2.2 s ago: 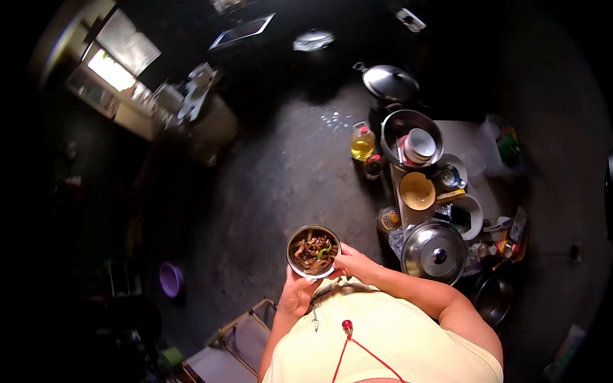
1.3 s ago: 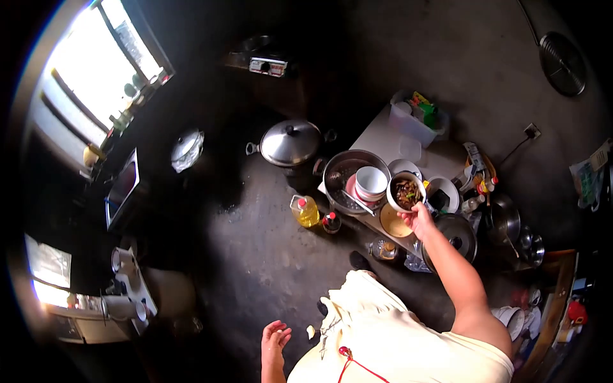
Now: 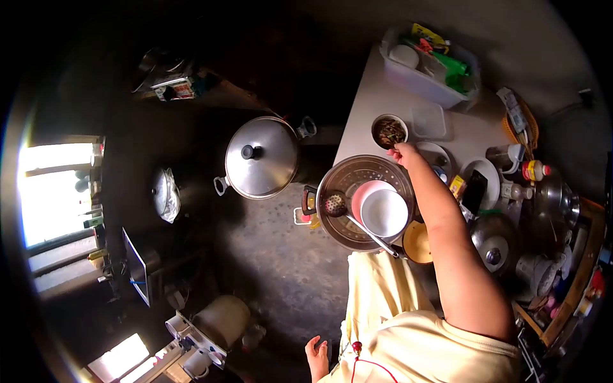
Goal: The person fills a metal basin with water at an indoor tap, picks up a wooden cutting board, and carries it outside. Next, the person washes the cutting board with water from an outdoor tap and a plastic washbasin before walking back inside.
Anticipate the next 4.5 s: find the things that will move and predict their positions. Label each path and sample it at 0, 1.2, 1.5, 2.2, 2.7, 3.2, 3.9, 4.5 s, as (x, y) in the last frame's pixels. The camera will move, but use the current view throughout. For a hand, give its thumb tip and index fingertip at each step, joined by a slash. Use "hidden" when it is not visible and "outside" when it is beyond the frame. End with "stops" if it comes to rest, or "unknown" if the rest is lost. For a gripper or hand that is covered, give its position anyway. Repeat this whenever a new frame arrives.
large stainless steel basin: hidden (572, 212) (572, 212) (572, 212) (572, 212) (574, 208) (532, 276) outside
left hand: (324, 345)/(318, 339) (358, 321)/(359, 311) (442, 330)/(439, 324) (499, 281)/(496, 278) (508, 306)/(504, 303) (525, 326)/(521, 322) (471, 366)/(466, 364) outside
right hand: (394, 144)/(392, 146) (440, 351)/(435, 350) (468, 349)/(465, 346) (540, 296)/(537, 295) (568, 239)/(566, 239) (570, 221)/(570, 224) (537, 287)/(539, 285) outside

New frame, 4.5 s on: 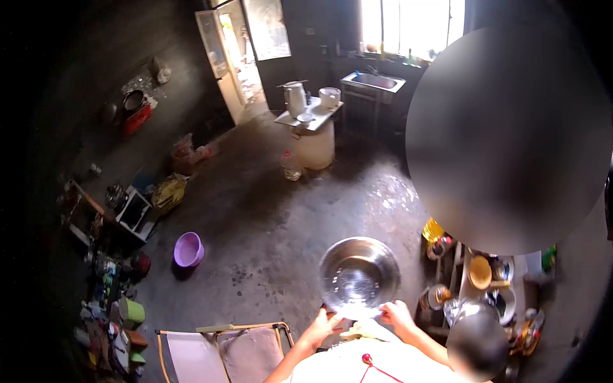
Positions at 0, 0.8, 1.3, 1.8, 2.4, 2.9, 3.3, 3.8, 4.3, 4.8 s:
large stainless steel basin: (359, 278) (208, 203) (200, 138) (197, 118) (242, 79) (268, 68) (294, 62) (316, 59) (321, 59) (322, 57)
left hand: (341, 313)/(335, 304) (208, 221)/(210, 224) (196, 152)/(200, 153) (192, 126)/(192, 130) (232, 86)/(232, 88) (258, 71)/(260, 73) (287, 62)/(289, 64) (308, 59)/(311, 60) (313, 58)/(315, 60) (314, 56)/(316, 59)
right hand: (383, 306)/(386, 308) (234, 190)/(237, 197) (228, 100)/(229, 102) (211, 54)/(201, 58) (233, 48)/(234, 49) (279, 50)/(280, 51) (306, 49)/(308, 50) (324, 48)/(327, 49) (331, 49)/(332, 49) (330, 48)/(330, 47)

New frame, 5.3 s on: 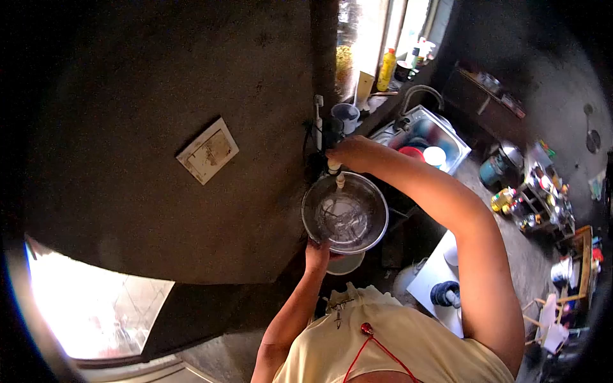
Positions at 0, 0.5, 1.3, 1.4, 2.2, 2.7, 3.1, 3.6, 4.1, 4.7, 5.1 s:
large stainless steel basin: (345, 213) (337, 222) (331, 229) (331, 231) (332, 228) (333, 228) (330, 229) (328, 232) (324, 234) (363, 291) (429, 375)
left hand: (327, 238)/(321, 231) (320, 239)/(316, 233) (315, 247)/(306, 237) (317, 249)/(307, 238) (315, 246)/(307, 237) (318, 243)/(309, 236) (315, 244)/(306, 239) (311, 246)/(301, 240) (308, 250)/(300, 241) (332, 308)/(333, 288) (398, 380)/(404, 369)
right hand: (342, 160)/(334, 157) (334, 173)/(343, 159) (333, 169)/(343, 160) (334, 170)/(340, 161) (339, 161)/(331, 157) (343, 162)/(329, 155) (333, 170)/(336, 158) (326, 167)/(342, 154) (320, 168)/(325, 162) (399, 319)/(411, 313) outside

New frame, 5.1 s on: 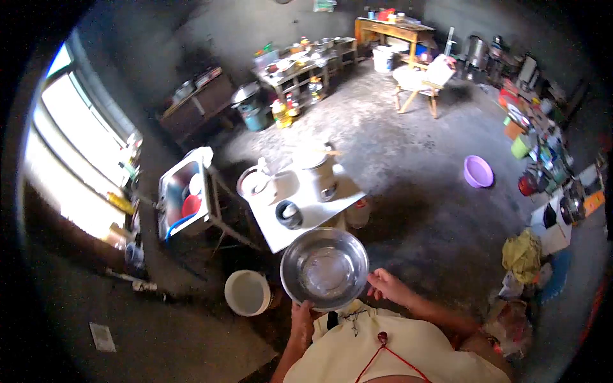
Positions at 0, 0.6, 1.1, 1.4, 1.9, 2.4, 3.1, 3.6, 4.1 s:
large stainless steel basin: (324, 268) (435, 179) (447, 115) (446, 98) (415, 58) (393, 41) (358, 26) (338, 26) (332, 25)
left hand: (312, 302)/(308, 291) (408, 194)/(406, 188) (419, 118)/(417, 121) (398, 103)/(397, 108) (355, 116)/(354, 117) (361, 49)/(359, 49) (344, 79)/(345, 81) (327, 48)/(326, 49) (345, 56)/(345, 58)
right hand: (370, 278)/(371, 280) (446, 219)/(444, 222) (455, 150)/(458, 152) (456, 125)/(456, 127) (426, 75)/(425, 77) (404, 52)/(403, 54) (367, 32)/(368, 33) (345, 29)/(346, 30) (337, 26)/(338, 27)

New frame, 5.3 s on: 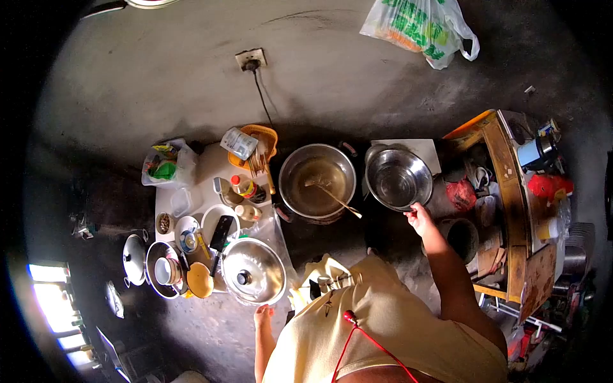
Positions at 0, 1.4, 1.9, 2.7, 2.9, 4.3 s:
large stainless steel basin: (398, 179) (422, 152) stops
steel pot lid with black knob: (253, 273) (253, 273) (253, 273) (249, 274) (252, 268) (333, 187)
left hand: (268, 307)/(268, 304) (332, 293)/(329, 289) (298, 285)/(292, 281) (246, 277)/(233, 276) (253, 272)/(239, 266) (375, 227)/(371, 207)
right hand: (412, 204)/(411, 208) (424, 174)/(421, 175) (422, 188)/(420, 192) (405, 245)/(405, 245) (411, 247)/(409, 249) (419, 327)/(421, 326)

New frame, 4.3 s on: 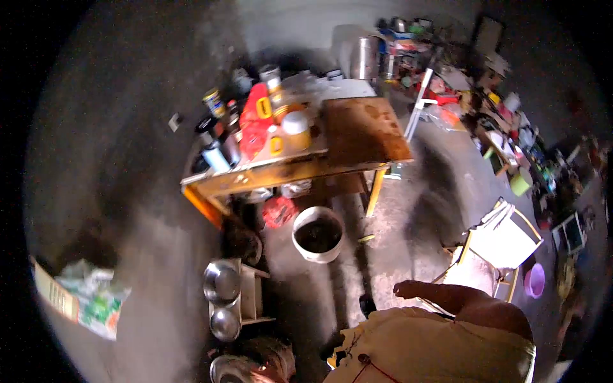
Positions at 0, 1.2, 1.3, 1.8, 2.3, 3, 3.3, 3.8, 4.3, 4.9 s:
wooden cutting board: (365, 131) (365, 131) (365, 131) (365, 131) (365, 131) (361, 131) (361, 137) (380, 168) (441, 321) (501, 362)
left hand: (270, 359)/(253, 358) (315, 269)/(313, 267) (319, 258)/(317, 255) (361, 181)/(360, 186) (374, 163)/(371, 165) (364, 172)/(364, 171) (359, 173)/(358, 175) (386, 253)/(391, 241) (493, 357)/(480, 347) (548, 289)/(535, 294)
right hand: (396, 296)/(395, 293) (410, 247)/(404, 247) (411, 236)/(408, 237) (432, 193)/(429, 193) (422, 146)/(420, 146) (383, 100)/(383, 102) (384, 105)/(384, 108) (392, 112)/(392, 115) (381, 232)/(384, 231) outside

